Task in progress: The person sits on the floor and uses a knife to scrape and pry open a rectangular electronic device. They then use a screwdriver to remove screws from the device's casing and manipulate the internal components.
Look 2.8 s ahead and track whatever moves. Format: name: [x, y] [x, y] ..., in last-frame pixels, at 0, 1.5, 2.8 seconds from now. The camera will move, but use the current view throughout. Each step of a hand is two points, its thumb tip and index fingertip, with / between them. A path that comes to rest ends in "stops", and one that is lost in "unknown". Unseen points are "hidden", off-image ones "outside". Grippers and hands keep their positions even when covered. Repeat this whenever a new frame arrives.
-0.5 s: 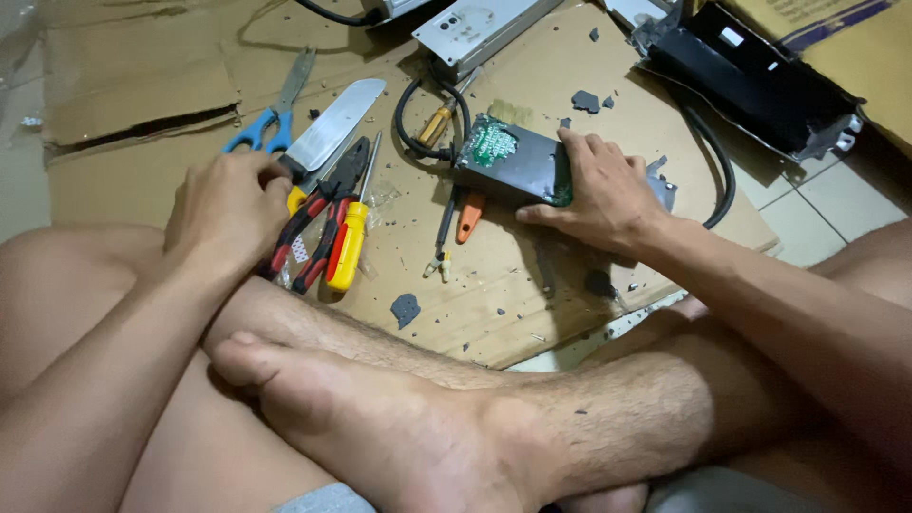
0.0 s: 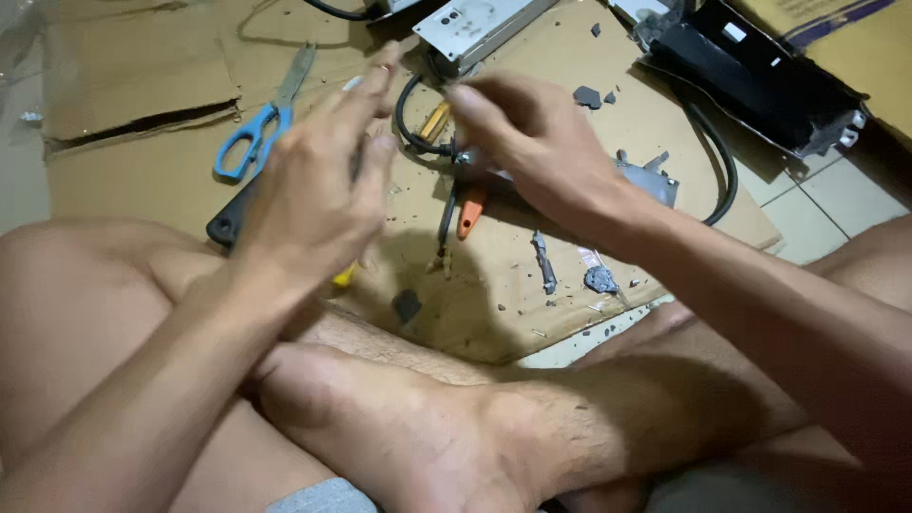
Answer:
left hand: [388, 137]/[391, 37] [441, 152]/[472, 62] [483, 238]/[504, 246]
right hand: [454, 100]/[444, 96] [477, 33]/[452, 73] [495, 256]/[489, 265]

